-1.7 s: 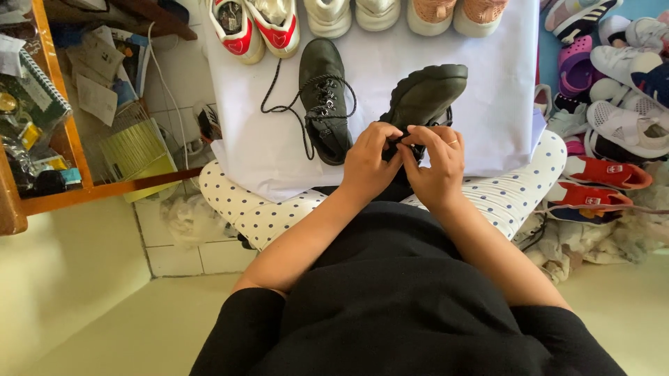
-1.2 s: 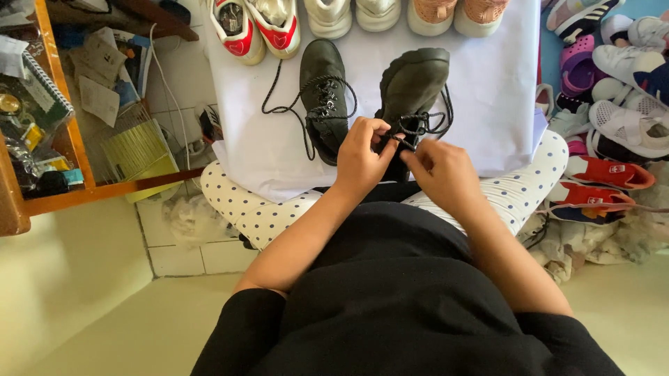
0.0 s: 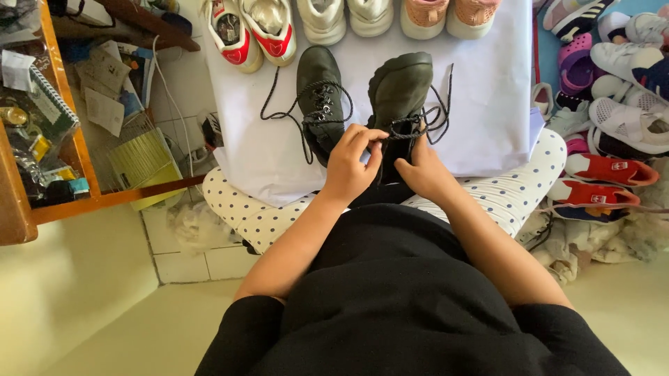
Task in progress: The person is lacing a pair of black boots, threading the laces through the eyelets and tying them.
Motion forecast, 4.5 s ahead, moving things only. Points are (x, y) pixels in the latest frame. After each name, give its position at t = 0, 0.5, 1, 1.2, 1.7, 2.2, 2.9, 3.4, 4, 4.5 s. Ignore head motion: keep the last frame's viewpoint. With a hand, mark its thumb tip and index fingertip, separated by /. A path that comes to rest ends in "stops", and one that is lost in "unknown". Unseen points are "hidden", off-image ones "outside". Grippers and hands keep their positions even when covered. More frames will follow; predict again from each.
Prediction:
black boot: (399, 110) (404, 112) (406, 109) (398, 109) (395, 109) (404, 103) (391, 107) (383, 106) (384, 105) (379, 97)
black shoelace: (414, 125) (392, 128) (348, 124) (349, 121) (382, 133) (335, 117) (371, 125) (360, 130) (364, 130) (405, 106)
left hand: (379, 140)/(388, 135) (318, 128)/(329, 110) (200, 109)/(197, 102) (253, 111)/(238, 79) (368, 141)/(362, 135) (240, 111)/(250, 116) (378, 133)/(367, 125) (350, 133)/(347, 136) (357, 134)/(359, 115) (371, 126)/(358, 103)
right hand: (399, 162)/(418, 121) (404, 154)/(420, 127) (404, 156)/(427, 123) (401, 155)/(427, 118) (401, 153)/(422, 117) (408, 150)/(426, 110) (400, 153)/(416, 109) (403, 148)/(417, 102) (397, 153)/(411, 106) (407, 138)/(453, 82)

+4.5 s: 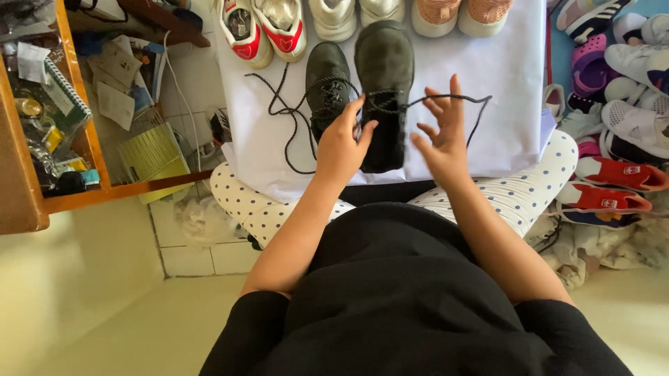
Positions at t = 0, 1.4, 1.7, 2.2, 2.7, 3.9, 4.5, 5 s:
black boot: (384, 94) (371, 80) (367, 81) (368, 84) (386, 86) (404, 87) (394, 89) (377, 91)
black shoelace: (410, 103) (401, 105) (402, 110) (411, 105) (394, 97) (341, 117) (326, 124) (315, 135)
left hand: (375, 123)/(363, 100) (361, 114)/(356, 119) (362, 115)/(355, 112) (379, 128)/(360, 123) (393, 149)/(379, 138) (268, 144)/(269, 138) (280, 165)/(273, 160) (275, 117)/(259, 95)
right hand: (411, 135)/(458, 80) (407, 128)/(407, 137) (397, 137)/(403, 142) (418, 108)/(409, 122) (398, 120)/(416, 113) (416, 121)/(434, 112) (407, 126)/(426, 114) (392, 126)/(412, 112)

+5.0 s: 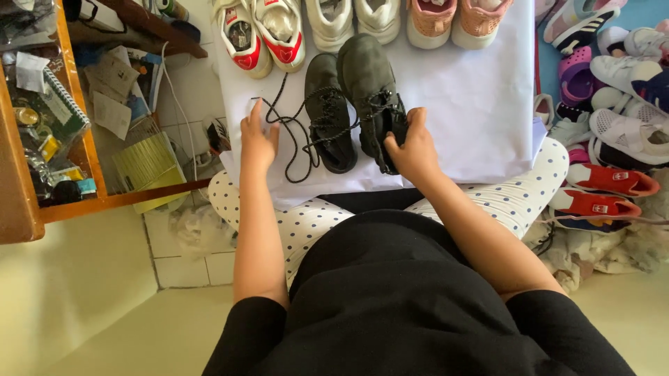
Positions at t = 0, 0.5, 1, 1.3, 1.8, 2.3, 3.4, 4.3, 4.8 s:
black shoelace: (314, 141) (311, 141) (318, 140) (368, 112) (375, 111) stops
left hand: (274, 123)/(258, 102) (272, 114)/(270, 110) (286, 113)/(292, 102) (365, 129)/(366, 124) (378, 125)/(380, 122) (378, 126)/(383, 124) (381, 129)/(389, 123) (392, 127)/(391, 129) (390, 129)/(390, 129)
right hand: (389, 133)/(409, 119) (389, 133)/(408, 121) (385, 136)/(403, 122) (385, 136)/(401, 123) (382, 138)/(399, 111) (380, 138)/(397, 122) (380, 137)/(393, 123) (377, 140)/(393, 125) (375, 141)/(392, 124)

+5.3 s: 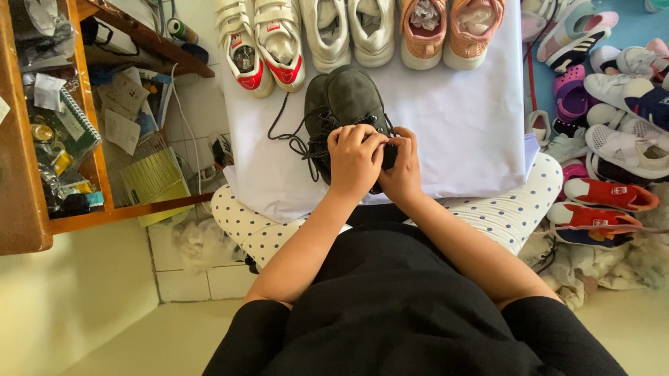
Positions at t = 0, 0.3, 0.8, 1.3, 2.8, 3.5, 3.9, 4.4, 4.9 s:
black shoelace: (374, 127) (374, 126) (377, 126) (368, 134) (386, 147) (405, 154) (411, 161) (411, 159) (442, 111)
left hand: (382, 141)/(385, 142) (382, 141)/(383, 144) (385, 143)/(386, 142) (410, 181)/(416, 186) (385, 154)/(386, 145) (443, 196)/(448, 192) (450, 204)/(462, 200) (440, 193)/(449, 186) (442, 115)/(455, 93)
right hand: (372, 154)/(389, 143) (372, 154)/(390, 146) (374, 152)/(389, 135) (373, 144)/(389, 123) (387, 148)/(387, 128) (371, 149)/(390, 125) (373, 150)/(390, 127) (373, 151)/(387, 128) (373, 153)/(385, 132)

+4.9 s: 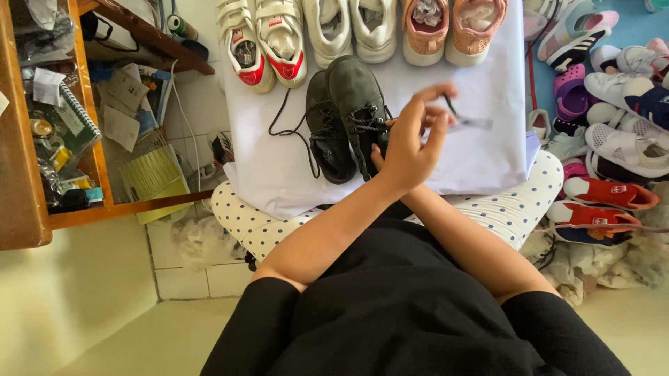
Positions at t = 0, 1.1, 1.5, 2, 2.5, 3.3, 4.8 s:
black shoelace: (444, 108) (375, 131) (377, 129) (394, 128) (399, 137) (414, 121) (418, 119)
left hand: (444, 112)/(457, 90) (353, 140)/(355, 141) (368, 146)/(354, 136) (372, 151)/(346, 126) (370, 149)/(349, 127) (367, 147)/(351, 131) (369, 151)/(355, 135)
right hand: (374, 151)/(386, 130) (375, 147)/(390, 128) (373, 146)/(394, 131) (396, 137)/(396, 138) (402, 144)/(406, 147) (436, 134)/(445, 123) (484, 108)/(474, 105)

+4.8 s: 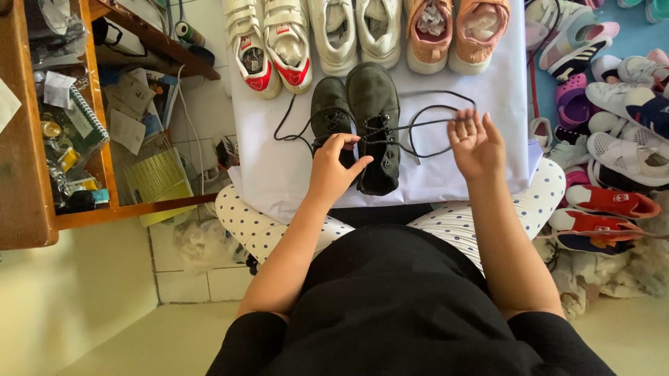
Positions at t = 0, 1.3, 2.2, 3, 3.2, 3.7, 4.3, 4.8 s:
black boot: (374, 125) (372, 125) (376, 119) (377, 123) (377, 124) (371, 124) (395, 119) (399, 119)
black shoelace: (420, 124) (427, 154) (412, 126) (414, 131) (413, 131) (413, 131) (402, 135) (400, 136)
left hand: (371, 156)/(357, 141) (370, 156)/(356, 141) (373, 158)/(362, 146) (373, 164)/(363, 153) (376, 162)/(364, 151) (379, 163)/(368, 150) (392, 162)/(383, 146) (392, 162)/(385, 147)
right hand: (486, 115)/(476, 111) (468, 131)/(464, 124) (395, 143)/(384, 140) (377, 152)/(370, 148) (386, 151)/(380, 149) (383, 155)/(381, 152) (402, 149)/(399, 147) (397, 153)/(395, 151)

